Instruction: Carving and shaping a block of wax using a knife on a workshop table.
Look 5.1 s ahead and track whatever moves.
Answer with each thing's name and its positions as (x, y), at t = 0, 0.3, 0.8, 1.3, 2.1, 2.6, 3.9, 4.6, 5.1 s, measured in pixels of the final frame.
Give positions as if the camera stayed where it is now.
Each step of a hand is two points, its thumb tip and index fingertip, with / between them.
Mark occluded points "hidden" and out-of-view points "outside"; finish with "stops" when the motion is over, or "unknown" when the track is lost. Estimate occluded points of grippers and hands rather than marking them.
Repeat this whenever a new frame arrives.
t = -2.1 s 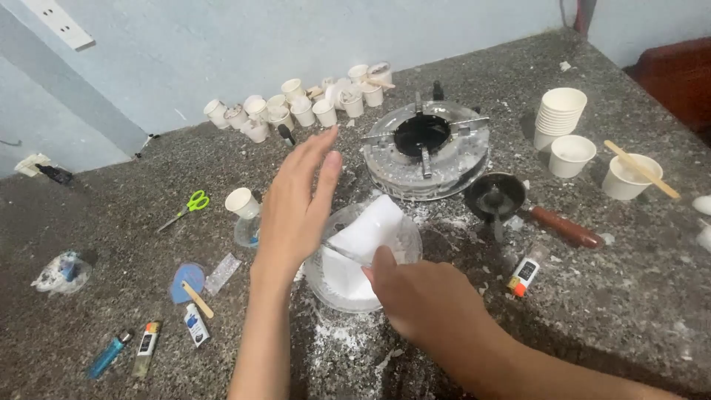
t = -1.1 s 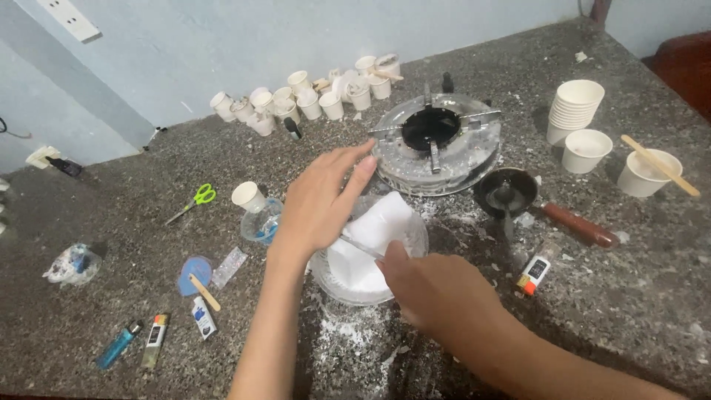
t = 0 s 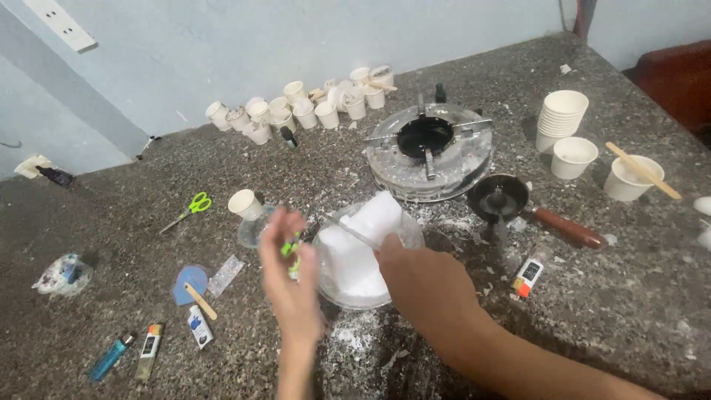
white wax block: (359, 239) (361, 242) (355, 246) (346, 238) (343, 232) (340, 222) (335, 226) stops
knife with orange handle: (367, 241) (375, 235) (393, 223) (393, 200) (377, 186) (359, 187) (365, 198) stops
left hand: (308, 242)/(280, 208) (371, 256)/(327, 229) (375, 259)/(331, 237) (370, 258)/(327, 242) (354, 249)/(313, 221) (344, 244)/(328, 230) (332, 227)/(327, 198) stops
right hand: (392, 259)/(399, 264) (398, 253)/(407, 262) (401, 247)/(416, 247) (412, 219)/(429, 242) (386, 185)/(413, 227) (382, 202)/(395, 226) (385, 206)/(403, 240) stops

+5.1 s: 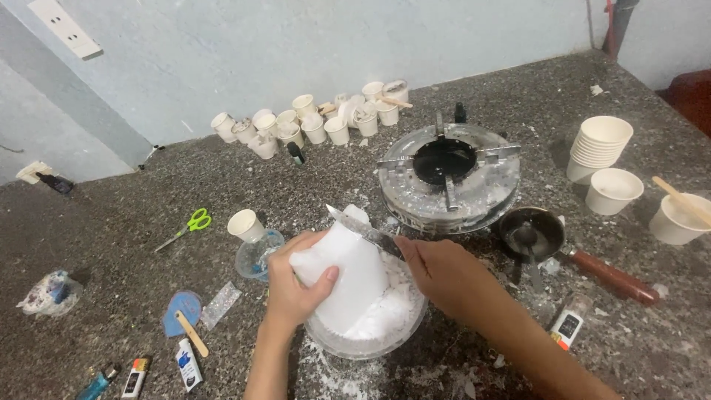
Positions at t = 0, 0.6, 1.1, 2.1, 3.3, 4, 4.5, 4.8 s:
knife with orange handle: (375, 236) (376, 238) (384, 240) (377, 243) (347, 263) (352, 260) (357, 256) (359, 254)
left hand: (339, 267)/(335, 232) (339, 265)/(337, 233) (339, 262)/(337, 234) (339, 263)/(337, 235) (312, 257)/(325, 242) (313, 251)/(323, 254) (318, 254)/(311, 273) (320, 257)/(318, 267)
right hand: (397, 246)/(423, 286) (396, 246)/(427, 285) (412, 240)/(427, 285) (402, 246)/(411, 288) (365, 279)/(370, 291) (368, 275)/(370, 282) (371, 271)/(374, 282) (373, 269)/(380, 283)

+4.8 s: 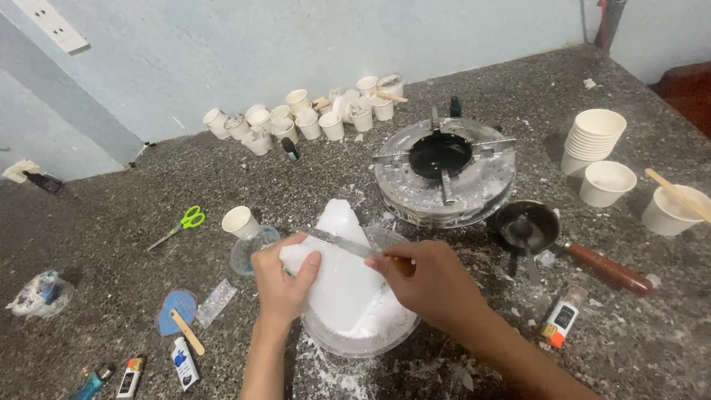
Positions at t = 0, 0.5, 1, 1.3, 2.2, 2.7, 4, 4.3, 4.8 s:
knife with orange handle: (357, 249) (361, 243) (351, 255) (346, 260) (350, 254) (355, 250) (367, 242) (349, 261) (350, 258)
left hand: (317, 253)/(315, 263) (323, 253)/(319, 235) (326, 260)/(324, 252) (322, 258)/(322, 235) (321, 260)/(322, 237) (326, 261)/(311, 271) (328, 264)/(319, 238) (328, 266)/(320, 237) (329, 266)/(318, 256)
right hand: (371, 264)/(378, 278) (376, 256)/(384, 256) (371, 272)/(378, 279) (363, 276)/(368, 290) (368, 271)/(369, 266) (370, 264)/(374, 269) (383, 257)/(390, 255) (367, 276)/(368, 289) (368, 272)/(367, 274)

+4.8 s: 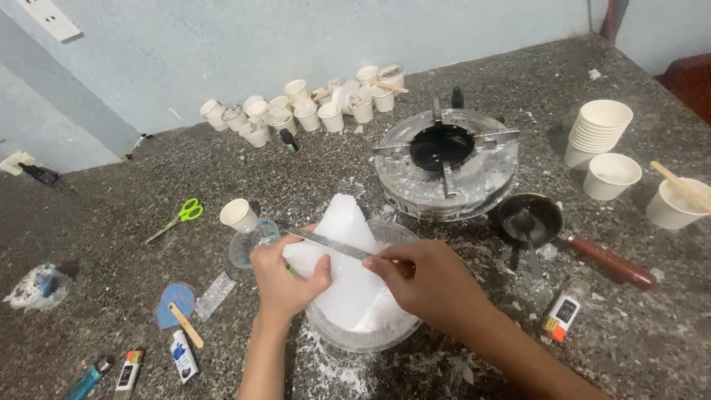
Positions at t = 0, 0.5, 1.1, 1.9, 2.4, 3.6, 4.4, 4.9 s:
knife with orange handle: (350, 251) (356, 246) (362, 243) (366, 238) (372, 232) (356, 248) (364, 241) (371, 231)
left hand: (328, 259)/(318, 249) (329, 259)/(315, 253) (328, 256)/(313, 239) (327, 259)/(313, 234) (328, 260)/(318, 231) (327, 258)/(317, 241) (329, 260)/(316, 238) (332, 263)/(320, 234)
right hand: (368, 266)/(367, 268) (371, 261)/(375, 272) (378, 252)/(385, 250) (383, 249)/(388, 244) (390, 246)/(395, 242) (377, 255)/(377, 264) (386, 250)/(387, 250) (389, 245)/(396, 240)

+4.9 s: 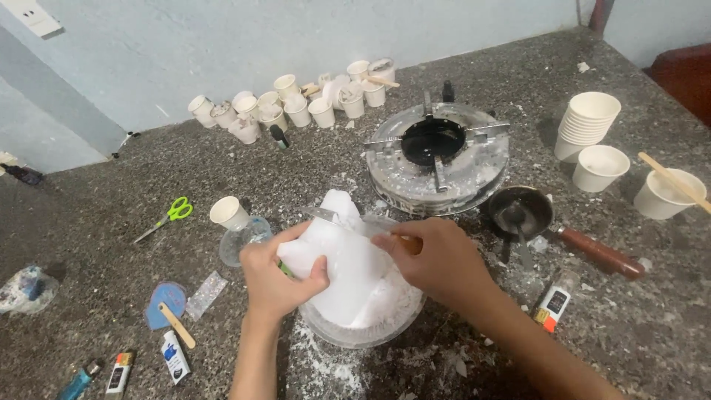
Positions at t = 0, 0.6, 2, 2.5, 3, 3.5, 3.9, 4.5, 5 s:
knife with orange handle: (362, 227) (363, 234) (352, 254) (354, 251) (355, 248) (354, 246) (351, 249) (356, 246) (360, 242)
left hand: (323, 260)/(310, 231) (339, 246)/(319, 261) (335, 260)/(315, 265) (335, 260)/(315, 266) (336, 259)/(322, 261) (336, 264)/(324, 254) (349, 270)/(320, 262) (351, 271)/(324, 257) (344, 271)/(323, 256)
right hand: (380, 240)/(387, 236) (383, 242)/(382, 247) (367, 274)/(385, 283) (366, 274)/(389, 282) (366, 271)/(387, 276) (365, 256)/(377, 203) (369, 263)/(375, 211) (377, 259)/(377, 208) (380, 256)/(379, 209)

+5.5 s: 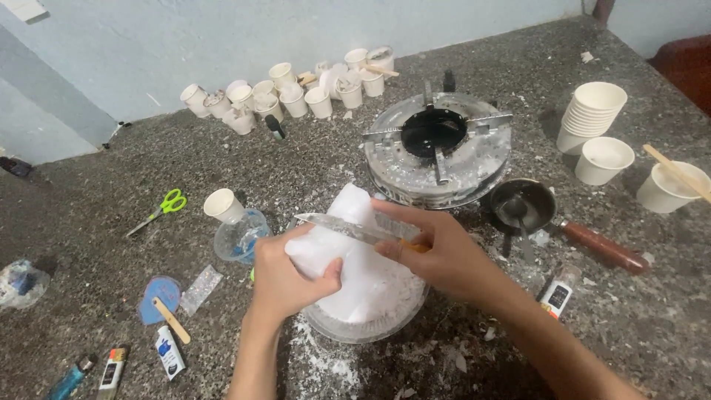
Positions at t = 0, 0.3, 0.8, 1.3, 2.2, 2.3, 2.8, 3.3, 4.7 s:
knife with orange handle: (364, 233) (368, 226) (348, 248) (357, 245) (364, 240) (365, 240) (359, 236) (336, 258) (356, 245)
right hand: (383, 251)/(381, 205) (388, 243)/(380, 203) (369, 262)/(378, 200) (380, 261)/(376, 204) (384, 255)/(377, 207) (386, 255)/(378, 207) (377, 253)/(373, 206) (356, 272)/(372, 213) (377, 260)/(375, 208)

